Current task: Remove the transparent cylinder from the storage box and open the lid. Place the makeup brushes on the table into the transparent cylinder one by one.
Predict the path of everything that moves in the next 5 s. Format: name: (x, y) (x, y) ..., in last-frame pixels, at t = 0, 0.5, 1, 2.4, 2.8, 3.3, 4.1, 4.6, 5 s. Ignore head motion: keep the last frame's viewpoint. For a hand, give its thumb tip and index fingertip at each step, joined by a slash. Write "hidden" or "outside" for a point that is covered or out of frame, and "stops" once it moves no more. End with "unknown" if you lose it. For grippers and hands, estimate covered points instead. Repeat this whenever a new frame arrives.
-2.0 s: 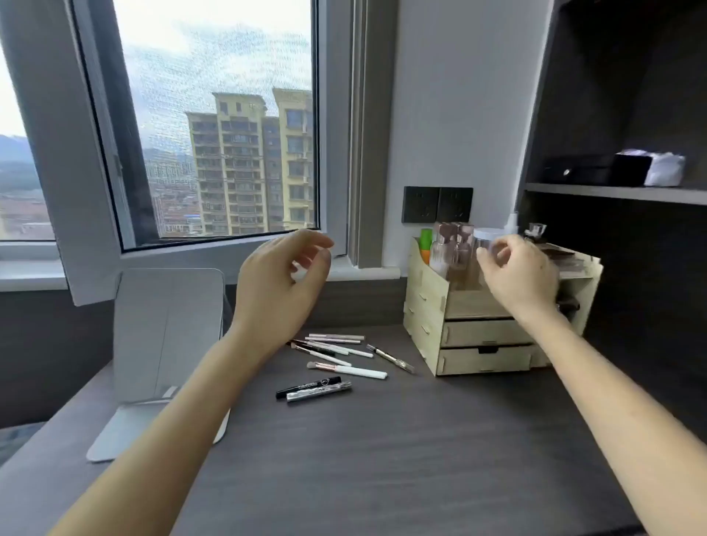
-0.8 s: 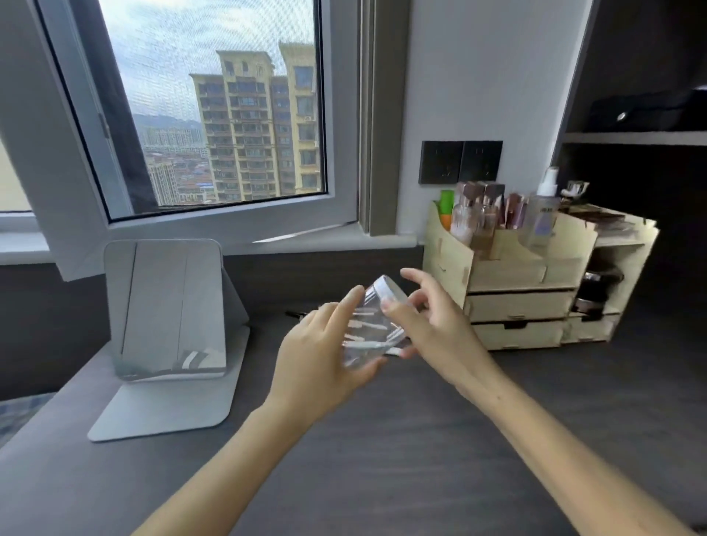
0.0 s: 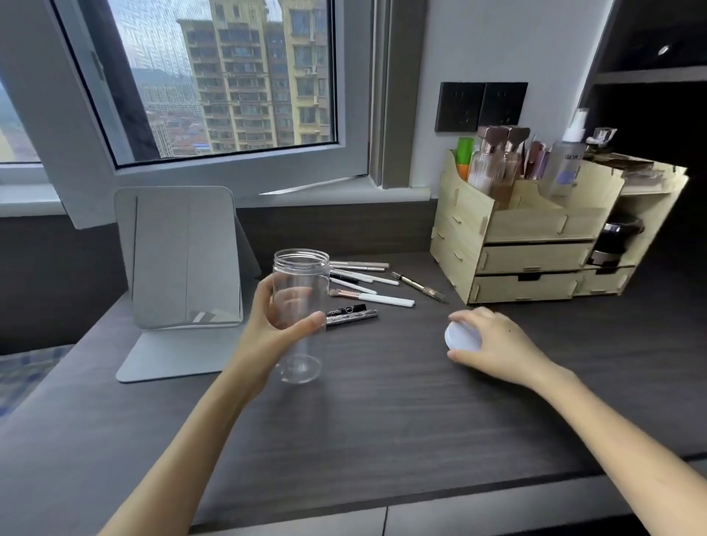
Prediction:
transparent cylinder jar: (299, 317) (267, 297) (263, 292) (293, 304) (287, 298) (290, 298) (299, 309) (286, 300) (291, 300)
white round lid: (463, 338) (428, 327) stops
silver makeup tube: (351, 317) (351, 317) (324, 323) (280, 317) (277, 312) (281, 314) (290, 321) (279, 316) hidden
black makeup tube: (345, 311) (345, 311) (345, 311) (345, 311) (345, 311) (369, 273) (293, 318) (281, 315) (285, 315)
thick white makeup brush: (373, 297) (373, 297) (373, 297) (373, 297) (373, 297) (373, 297) (373, 297) (361, 296) (390, 242)
left hand: (324, 320)/(297, 277) (296, 300)/(258, 272) (291, 295)/(248, 270) (303, 325)/(279, 275) (298, 320)/(268, 272) (303, 322)/(271, 272) (303, 326)/(290, 279) (293, 323)/(270, 275) (299, 323)/(274, 275)
right hand: (447, 351)/(447, 315) (361, 334)/(355, 321) (345, 333)/(342, 322) (376, 276)/(370, 282) (338, 310)/(342, 316) (373, 268)/(374, 261) (352, 293)/(344, 298) (378, 295)/(378, 295) (383, 247)/(395, 240)

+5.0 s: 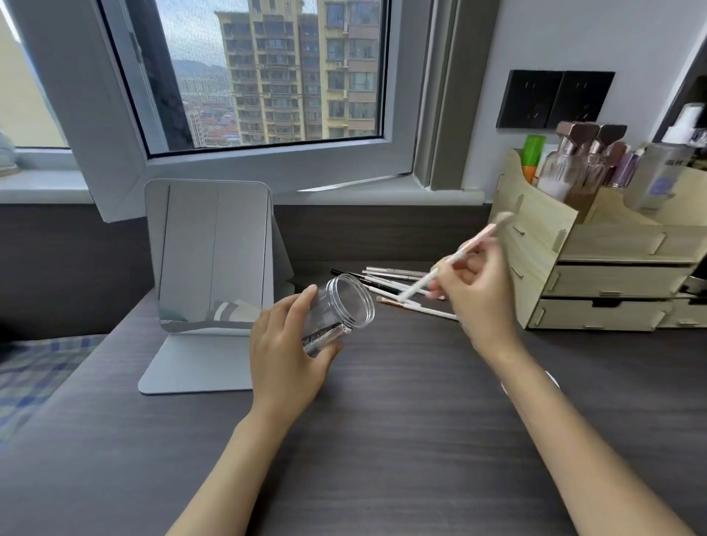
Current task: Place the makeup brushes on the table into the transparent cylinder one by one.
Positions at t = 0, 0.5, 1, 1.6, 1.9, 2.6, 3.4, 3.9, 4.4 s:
thick white makeup brush: (454, 257) (347, 339) (340, 339) (335, 340) (338, 341) (345, 344) (337, 342) (334, 343) hidden
white makeup brush with rose-gold ferrule: (420, 308) (420, 308) (410, 307) (471, 275) (370, 324) (344, 340) hidden hidden hidden
gold makeup pencil: (469, 305) (469, 305) (469, 305) (469, 305) (469, 305) (466, 303) (370, 238) (419, 255) (369, 314)
left hand: (337, 341)/(314, 286) (350, 340)/(325, 289) (342, 340)/(318, 285) (342, 341)/(316, 286) (354, 340)/(325, 291) (347, 341)/(324, 288) stops
right hand: (443, 262)/(458, 255) (359, 317)/(358, 321) (429, 329)/(433, 327) (435, 280)/(450, 278) (363, 320)/(354, 321) (481, 304)/(485, 300) (381, 273)/(388, 266) (393, 268)/(390, 261) (358, 321)/(362, 320)

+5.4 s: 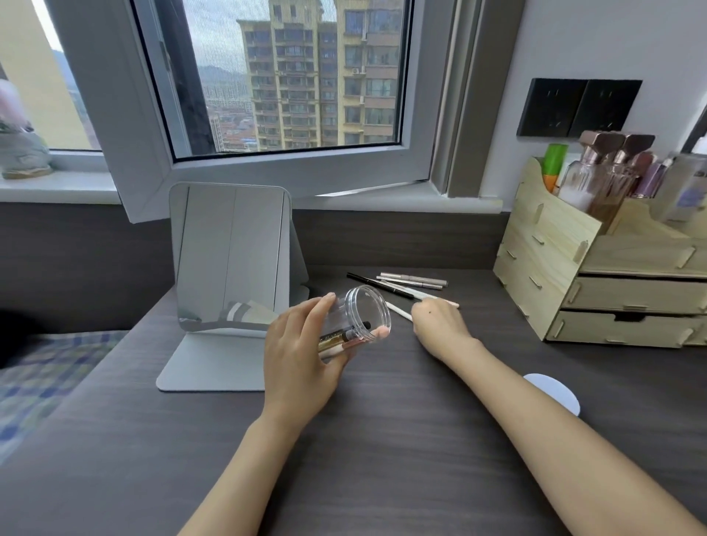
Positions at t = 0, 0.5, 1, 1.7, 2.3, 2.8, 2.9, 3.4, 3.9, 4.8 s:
transparent cylinder jar: (344, 323) (346, 321) (347, 329) (328, 312) (344, 327) (347, 330) (347, 326) (345, 325) (350, 328) (337, 319)
white makeup brush with rose-gold ferrule: (400, 313) (417, 297) (373, 322) (334, 324) hidden hidden hidden hidden hidden hidden
thin black makeup pencil: (381, 285) (381, 285) (381, 285) (362, 302) (389, 321) (348, 345) (348, 339) hidden hidden hidden
long slim white makeup brush: (425, 295) (425, 295) (425, 295) (425, 295) (425, 295) (425, 295) (425, 293) (422, 286) (465, 284) (345, 324)
white fine-tipped makeup brush: (402, 290) (402, 290) (402, 290) (402, 290) (402, 290) (402, 290) (402, 290) (402, 290) (402, 290) (382, 319)
left hand: (352, 343)/(330, 292) (362, 351)/(333, 292) (360, 346)/(337, 293) (335, 339)/(309, 287) (354, 345)/(331, 293) (364, 346)/(338, 295) (359, 346)/(333, 294) (353, 348)/(332, 294) (360, 346)/(338, 294) (347, 343)/(322, 289)
right hand: (427, 314)/(423, 312) (375, 300)/(370, 300) (393, 298)/(393, 304) (372, 306)/(378, 306) (423, 309)/(405, 308) (377, 333)/(367, 339) (414, 300)/(395, 314) (443, 295)/(438, 293) (427, 295)/(429, 294) (375, 320)/(385, 319)

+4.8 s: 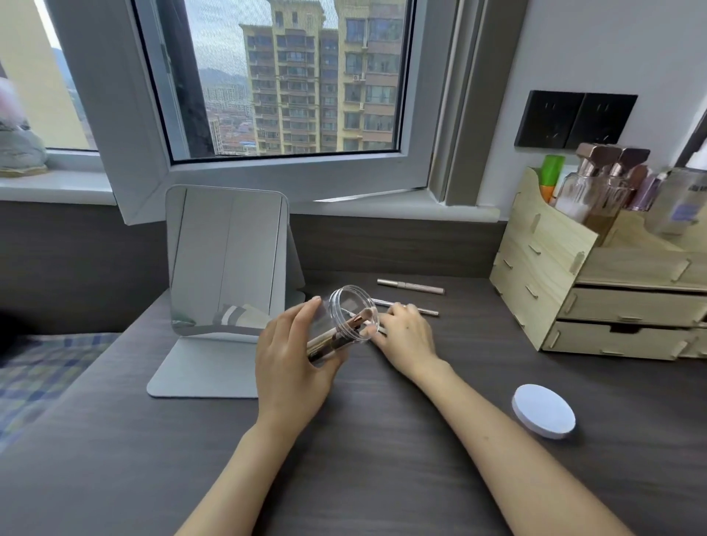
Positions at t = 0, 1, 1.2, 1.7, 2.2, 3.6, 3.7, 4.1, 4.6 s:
transparent cylinder jar: (333, 326) (347, 336) (344, 342) (342, 335) (329, 320) (340, 328) (341, 328) (348, 330) (357, 335)
white fine-tipped makeup brush: (378, 326) (427, 295) (383, 324) (371, 333) (329, 327) hidden hidden hidden hidden
pale pink makeup pencil: (405, 307) (405, 307) (405, 307) (405, 307) (394, 314) (333, 325) hidden hidden hidden
pale pink makeup pencil: (411, 286) (411, 286) (411, 286) (411, 286) (411, 286) (410, 286) (408, 285) (411, 296) (447, 259)
left hand: (343, 350)/(318, 296) (354, 357)/(337, 302) (355, 361)/(338, 306) (351, 358)/(331, 304) (342, 347)/(310, 293) (350, 351)/(325, 299) (352, 347)/(326, 298) (354, 351)/(332, 299) (367, 359)/(342, 302)
right hand: (371, 327)/(381, 327) (401, 302)/(404, 298) (381, 304)/(366, 319) (416, 285)/(399, 310) (406, 336)/(408, 331) (435, 295)/(435, 286) (436, 296)/(433, 277) (432, 301)/(430, 297) (399, 277)/(406, 280)

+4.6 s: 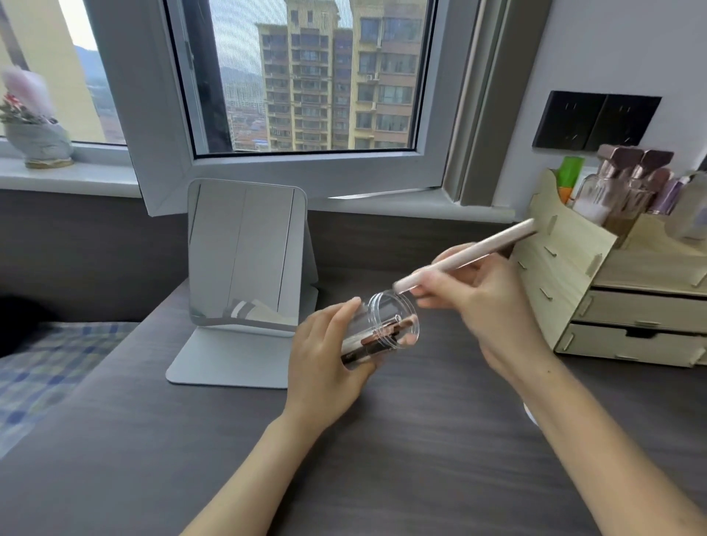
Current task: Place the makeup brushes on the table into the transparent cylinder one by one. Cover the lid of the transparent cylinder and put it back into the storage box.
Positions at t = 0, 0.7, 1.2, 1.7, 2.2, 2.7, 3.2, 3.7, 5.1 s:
transparent cylinder jar: (372, 329) (362, 323) (365, 329) (367, 346) (366, 342) (358, 339) (375, 348) (382, 350) (374, 365)
white round lid: (532, 413) (516, 397) (509, 391) (409, 333) (422, 339) (452, 377) (446, 344) (403, 294) (418, 312)
pale pink makeup pencil: (465, 255) (364, 325) hidden hidden hidden hidden hidden hidden hidden
left hand: (381, 354)/(359, 296) (372, 354)/(346, 292) (378, 353)/(351, 294) (380, 360)/(367, 306) (379, 358)/(366, 306) (369, 359)/(358, 306) (402, 362)/(369, 303) (405, 368)/(377, 286) (409, 379)/(399, 284)
right hand: (417, 272)/(424, 275) (405, 280)/(407, 291) (486, 392)/(484, 350) (399, 344)/(388, 293) (412, 296)/(399, 303) (421, 355)/(431, 320) (432, 363)/(440, 299) (385, 313)/(378, 253) (407, 333)/(387, 278)

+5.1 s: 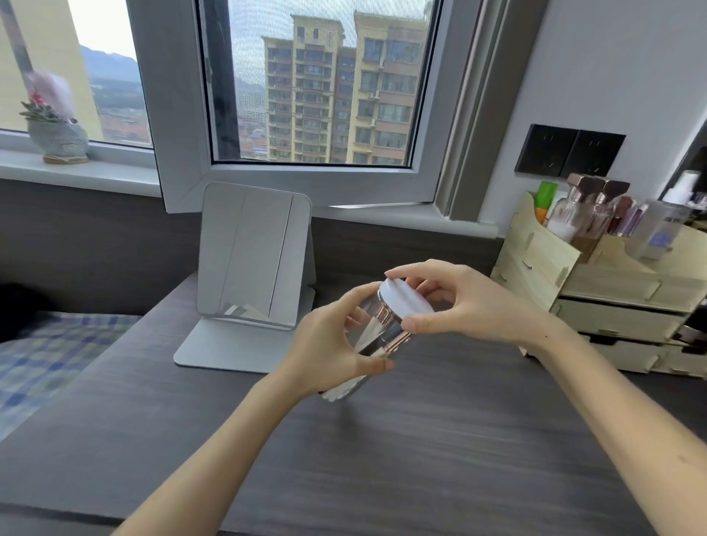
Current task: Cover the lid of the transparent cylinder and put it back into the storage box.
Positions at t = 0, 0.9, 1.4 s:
transparent cylinder jar: (367, 348) (396, 334) (518, 246)
white round lid: (405, 302) (437, 297) (590, 198)
left hand: (396, 362)/(391, 280) (422, 357)/(419, 270) (478, 295)/(446, 215)
right hand: (396, 321)/(381, 274) (414, 298)/(410, 269) (553, 185)/(570, 170)

